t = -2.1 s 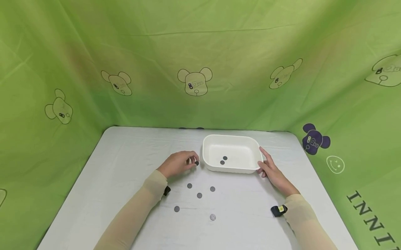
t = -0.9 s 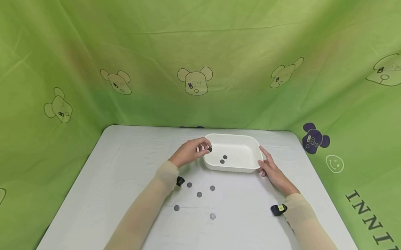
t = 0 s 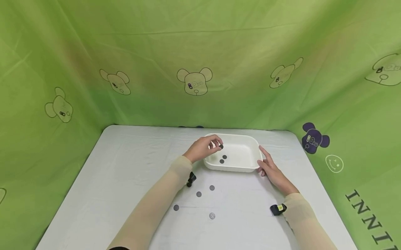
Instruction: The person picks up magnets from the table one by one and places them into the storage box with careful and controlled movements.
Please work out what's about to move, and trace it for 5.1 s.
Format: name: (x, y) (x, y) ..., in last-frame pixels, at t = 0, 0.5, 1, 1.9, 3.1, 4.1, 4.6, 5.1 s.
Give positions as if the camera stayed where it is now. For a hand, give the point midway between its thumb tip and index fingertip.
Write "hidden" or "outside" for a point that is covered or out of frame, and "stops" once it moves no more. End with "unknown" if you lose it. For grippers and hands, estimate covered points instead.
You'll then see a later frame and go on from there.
left hand: (232, 147) (235, 147) (237, 148) (236, 149) (234, 151) (236, 144) (227, 143) (214, 146)

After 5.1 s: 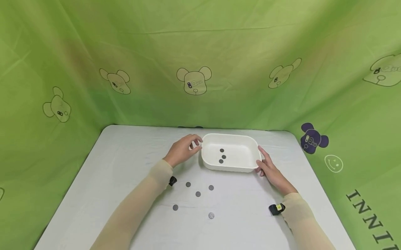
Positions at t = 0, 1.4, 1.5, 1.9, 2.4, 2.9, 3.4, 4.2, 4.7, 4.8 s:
round dark gray magnet: (188, 184) (188, 184) (188, 184) (188, 184) (188, 184) (188, 184) (190, 183) (189, 176) (190, 168) (191, 166)
left hand: (212, 145) (199, 176) (199, 179) (200, 182) (199, 184) (200, 185) (200, 183) (199, 177) (201, 169) (201, 167)

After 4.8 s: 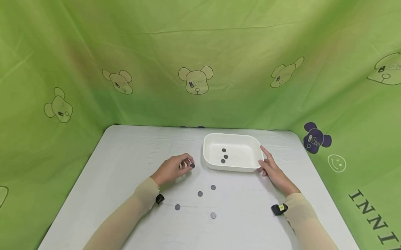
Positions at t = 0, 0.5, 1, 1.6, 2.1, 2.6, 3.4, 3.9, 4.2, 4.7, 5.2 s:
round dark gray magnet: (192, 165) (197, 159) (200, 154) (206, 150) (210, 148) (214, 147) (221, 147) (223, 149) (222, 151) stops
left hand: (203, 166) (208, 159) (211, 154) (217, 151) (221, 149) (225, 148) (231, 149) (233, 150) stops

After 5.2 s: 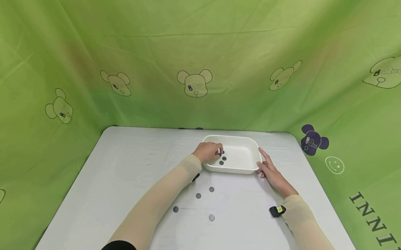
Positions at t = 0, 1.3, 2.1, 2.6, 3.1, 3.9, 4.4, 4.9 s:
left hand: (231, 154) (229, 155) (232, 152) (229, 152) (214, 160) (195, 180) (188, 195) (188, 204)

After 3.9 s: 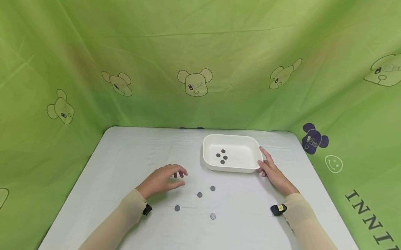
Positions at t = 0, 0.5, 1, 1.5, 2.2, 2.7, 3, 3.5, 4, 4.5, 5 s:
round dark gray magnet: (177, 208) (177, 208) (177, 208) (177, 208) (178, 209) (179, 210) (180, 210) (185, 204) (193, 188) (198, 175) (208, 159)
left hand: (196, 179) (189, 194) (190, 204) (189, 208) (188, 210) (189, 211) (189, 211) (195, 205) (203, 189) (209, 176) (219, 161)

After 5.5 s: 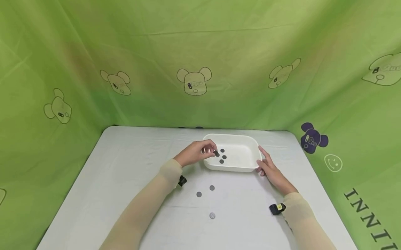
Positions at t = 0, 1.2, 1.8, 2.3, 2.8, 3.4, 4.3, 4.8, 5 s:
round dark gray magnet: (216, 152) (229, 157) (229, 162) stops
left hand: (226, 153) (240, 158) (239, 162) (240, 162) (240, 157) (230, 147) (213, 146) stops

